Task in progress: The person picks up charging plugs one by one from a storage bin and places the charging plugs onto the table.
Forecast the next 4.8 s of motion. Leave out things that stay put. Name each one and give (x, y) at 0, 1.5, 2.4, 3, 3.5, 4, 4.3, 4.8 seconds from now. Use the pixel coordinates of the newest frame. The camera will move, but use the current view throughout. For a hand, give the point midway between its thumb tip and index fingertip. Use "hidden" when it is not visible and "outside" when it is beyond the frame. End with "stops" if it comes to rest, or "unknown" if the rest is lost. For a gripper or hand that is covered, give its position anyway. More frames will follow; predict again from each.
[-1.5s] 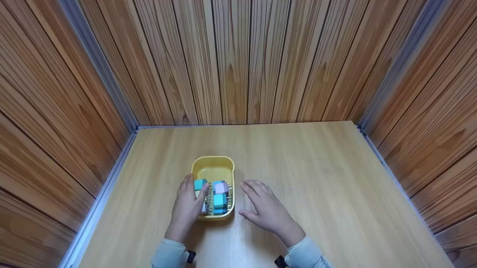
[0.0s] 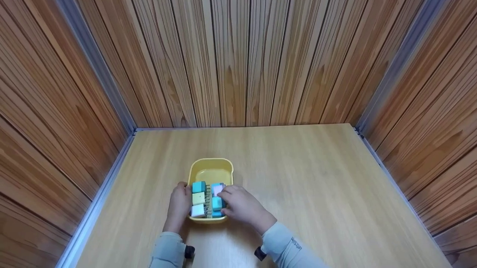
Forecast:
teal charging plug: (218, 203) (215, 202) (218, 197) (227, 188) (235, 182) (239, 175) stops
right hand: (223, 203) (220, 203) (220, 197) (230, 187) (239, 181) (243, 175) (242, 174) (244, 171)

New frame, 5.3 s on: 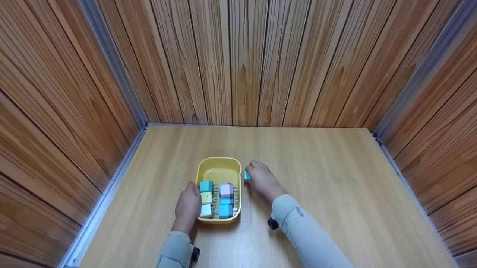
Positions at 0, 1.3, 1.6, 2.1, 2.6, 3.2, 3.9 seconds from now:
right hand: (251, 173) (252, 173) (251, 174) (251, 174) (250, 173) (240, 175) (230, 186)

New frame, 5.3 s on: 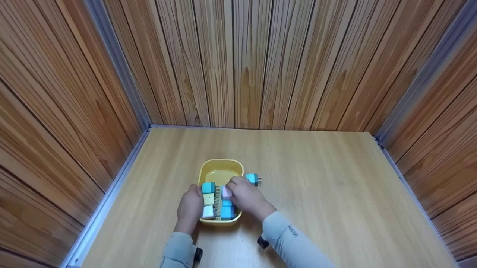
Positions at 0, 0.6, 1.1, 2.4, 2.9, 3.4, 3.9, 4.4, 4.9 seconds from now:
pink charging plug: (227, 192) (228, 191) (229, 187) (247, 184) (251, 184) (252, 188) (251, 191) stops
right hand: (231, 192) (232, 190) (233, 187) (252, 184) (256, 184) (256, 186) stops

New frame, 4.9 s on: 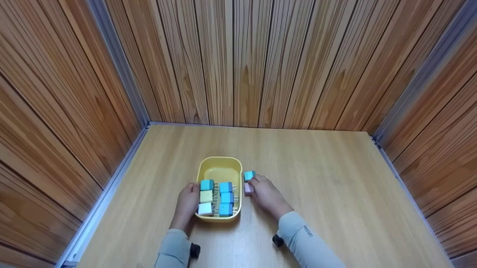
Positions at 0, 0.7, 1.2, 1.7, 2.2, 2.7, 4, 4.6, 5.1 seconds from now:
right hand: (252, 186) (252, 185) (250, 182) (242, 182) (231, 189) (221, 195) (214, 196) stops

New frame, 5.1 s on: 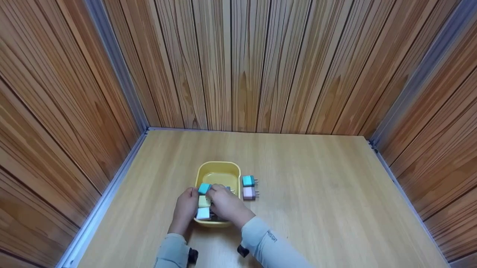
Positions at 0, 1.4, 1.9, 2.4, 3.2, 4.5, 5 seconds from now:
pale yellow charging plug: (204, 201) (206, 201) (211, 199) (219, 197) (239, 197) (250, 203) (250, 205)
right hand: (213, 201) (213, 201) (217, 200) (225, 198) (246, 197) (256, 203) (256, 205)

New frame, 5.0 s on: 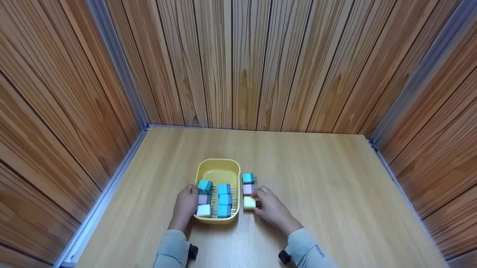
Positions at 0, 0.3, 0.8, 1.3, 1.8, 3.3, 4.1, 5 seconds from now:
right hand: (255, 202) (255, 203) (256, 202) (256, 202) (256, 202) (235, 193) (228, 196) (226, 197)

